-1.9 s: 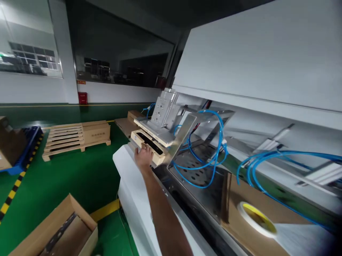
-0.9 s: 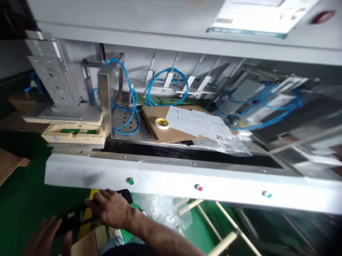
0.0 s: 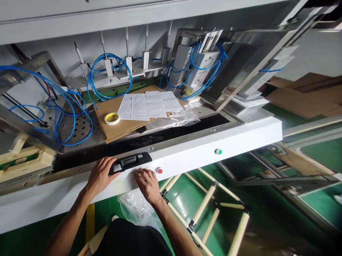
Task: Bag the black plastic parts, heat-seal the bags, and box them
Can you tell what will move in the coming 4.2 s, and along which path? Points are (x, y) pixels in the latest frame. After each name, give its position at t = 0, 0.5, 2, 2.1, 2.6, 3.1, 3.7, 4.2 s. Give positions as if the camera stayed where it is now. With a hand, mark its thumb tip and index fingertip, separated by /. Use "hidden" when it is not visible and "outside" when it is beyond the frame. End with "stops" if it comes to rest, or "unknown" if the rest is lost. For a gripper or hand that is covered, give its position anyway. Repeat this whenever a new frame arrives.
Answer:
left hand: (118, 169)/(117, 159) (119, 168)/(118, 155) (102, 169)/(102, 165) (112, 173)/(112, 164) (123, 170)/(123, 159) (123, 173)/(122, 159) (118, 163)/(120, 164) (120, 171)/(121, 165)
right hand: (137, 177)/(131, 171) (138, 177)/(132, 171) (146, 154)/(139, 149) (146, 154)/(139, 149) (147, 154)/(142, 149) (132, 165)/(123, 161) (128, 161)/(127, 160) (131, 160)/(127, 156)

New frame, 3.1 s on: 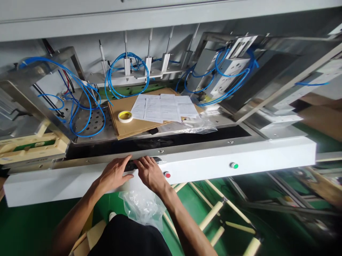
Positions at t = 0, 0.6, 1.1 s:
left hand: (130, 172)/(131, 158) (127, 161)/(128, 163) (128, 170)/(129, 163)

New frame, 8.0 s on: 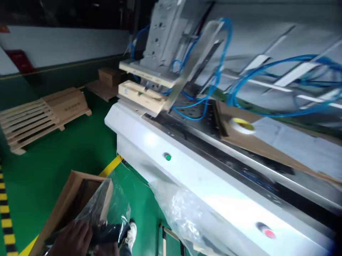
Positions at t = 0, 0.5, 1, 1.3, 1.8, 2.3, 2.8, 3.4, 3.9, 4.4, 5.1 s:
black plastic part: (94, 235) (257, 255) (280, 233) (290, 223) outside outside (286, 231) (323, 245) outside (218, 143) (148, 90)
clear plastic bag: (102, 217) (220, 226) (240, 178) (229, 160) (276, 178) (261, 181) (255, 175) (226, 167) hidden hidden hidden
left hand: (82, 234)/(89, 229) outside/(193, 231) (246, 166)/(227, 161) (262, 165)/(243, 160) (287, 189)/(290, 194) (270, 176)/(259, 171) (240, 164)/(245, 154) (204, 164)/(201, 157) (220, 163)/(223, 160) (182, 155)/(188, 138) (135, 137)/(140, 134)

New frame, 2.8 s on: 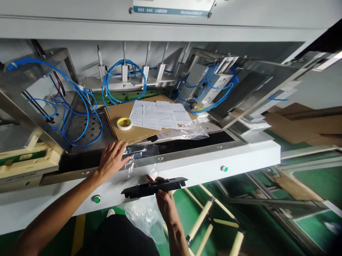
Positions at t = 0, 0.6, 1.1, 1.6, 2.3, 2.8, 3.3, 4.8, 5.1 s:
black plastic part: (155, 188) (163, 183) (167, 189) (95, 173) (15, 146) (8, 149) (5, 152) (19, 162) hidden
clear plastic bag: (138, 154) (131, 153) hidden hidden hidden hidden hidden hidden hidden
left hand: (129, 155)/(127, 145) (119, 166)/(117, 159) (116, 170)/(119, 162) (88, 194)/(87, 170) (34, 222)/(39, 209) (19, 191)/(23, 181) outside (101, 213)/(93, 202) (112, 201)/(106, 191)
right hand: (158, 187)/(156, 179) (170, 182)/(165, 176) (171, 194)/(167, 180) (114, 178)/(124, 150) (30, 148)/(38, 137) (31, 151)/(34, 139) (39, 162)/(37, 149) (219, 177)/(221, 171) (188, 178)/(187, 170)

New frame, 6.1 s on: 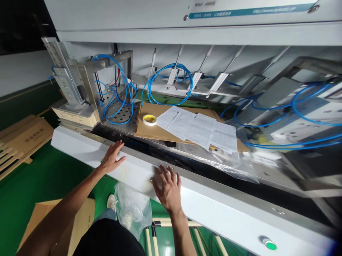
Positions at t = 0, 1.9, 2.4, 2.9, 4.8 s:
bagged black plastic part: hidden (59, 217) (58, 226) (79, 250) outside
left hand: (123, 153)/(123, 143) (61, 233)/(54, 233) (60, 237)/(54, 236) outside outside

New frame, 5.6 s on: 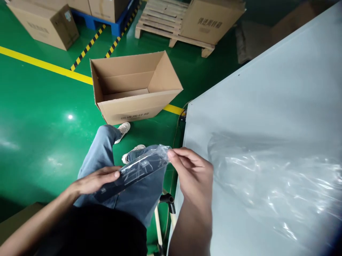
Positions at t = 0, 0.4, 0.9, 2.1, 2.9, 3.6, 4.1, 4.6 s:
bagged black plastic part: (131, 175) (127, 158) (113, 125) (144, 165) (134, 182) (131, 180) (127, 187) (127, 178)
right hand: (168, 149)/(168, 151) (165, 150)/(164, 141) (122, 173)/(123, 167) (183, 160)/(191, 148) (171, 157)/(174, 152) (171, 154)/(168, 155) (175, 158)/(173, 158) (162, 158)/(161, 158)

